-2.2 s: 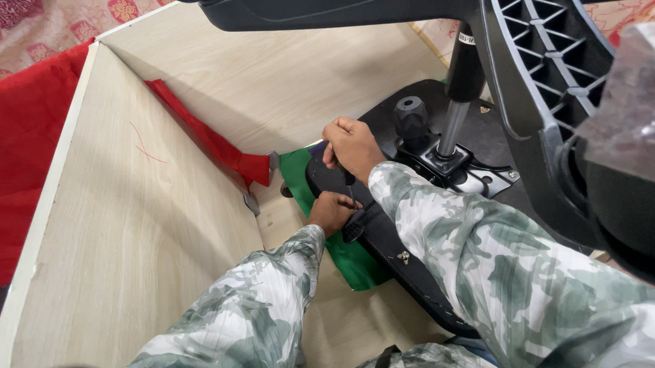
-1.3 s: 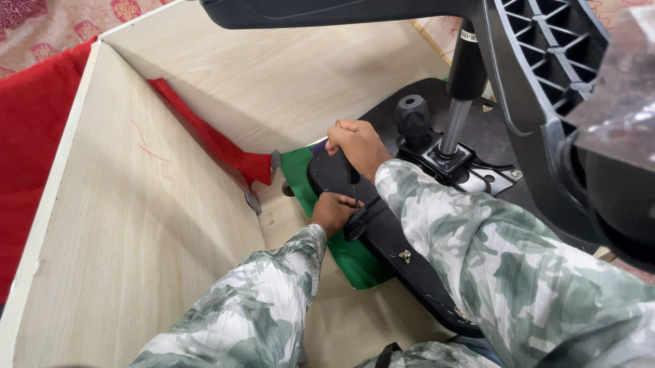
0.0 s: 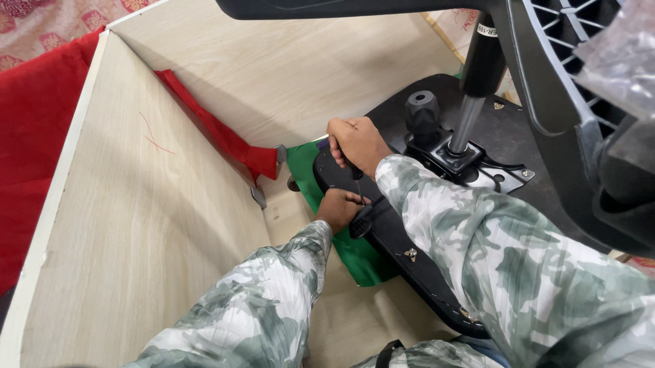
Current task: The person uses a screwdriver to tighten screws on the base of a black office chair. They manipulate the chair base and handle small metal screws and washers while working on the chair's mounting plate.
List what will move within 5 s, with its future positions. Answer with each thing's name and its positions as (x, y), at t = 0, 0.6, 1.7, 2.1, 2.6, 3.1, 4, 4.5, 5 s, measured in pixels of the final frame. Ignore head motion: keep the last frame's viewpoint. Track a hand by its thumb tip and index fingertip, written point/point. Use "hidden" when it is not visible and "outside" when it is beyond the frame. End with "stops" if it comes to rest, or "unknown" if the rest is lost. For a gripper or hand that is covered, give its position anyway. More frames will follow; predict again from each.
black-handled screwdriver: (355, 170) (353, 171) (349, 172) (365, 158) (357, 149) (439, 181) (572, 145) (566, 164) (578, 185)
black star-shaped chair base with casters: (532, 46) (532, 46) (532, 46) (532, 46) (532, 46) (549, 79) outside outside outside
left hand: (362, 207)/(367, 204) (363, 206)/(366, 203) (362, 206)/(366, 203) (361, 206)/(365, 202) (360, 202)/(356, 199) (356, 198)/(352, 199) (349, 193)/(350, 196) (380, 170)/(377, 168) (511, 251)/(508, 228)
right hand: (332, 127)/(335, 149) (334, 129)/(336, 145) (320, 140)/(324, 153) (349, 109)/(352, 137) (338, 119)/(349, 133) (494, 115)/(469, 137) (619, 26)/(590, 55) (578, 90)/(589, 111) (584, 124)/(588, 134)

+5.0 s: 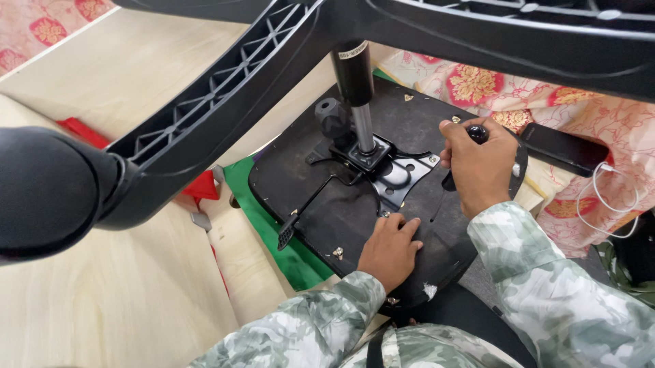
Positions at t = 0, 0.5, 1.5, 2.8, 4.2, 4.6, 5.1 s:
black-handled screwdriver: (452, 178) (450, 180) (378, 198) (408, 177) (302, 169) (297, 179) (286, 171)
small metal screw: (402, 217) (411, 207) (283, 181) hidden (280, 170) hidden hidden
left hand: (419, 243)/(416, 222) (399, 227)/(406, 213) (298, 176)/(299, 172) (318, 180)/(317, 169) (284, 171)/(288, 166) (278, 177)/(277, 175) (281, 178)/(278, 178)
right hand: (446, 122)/(453, 131) (444, 126)/(450, 135) (384, 146)/(387, 163) (421, 126)/(422, 141) (288, 117)/(297, 136) (275, 125)/(287, 129) (271, 147)/(282, 106)

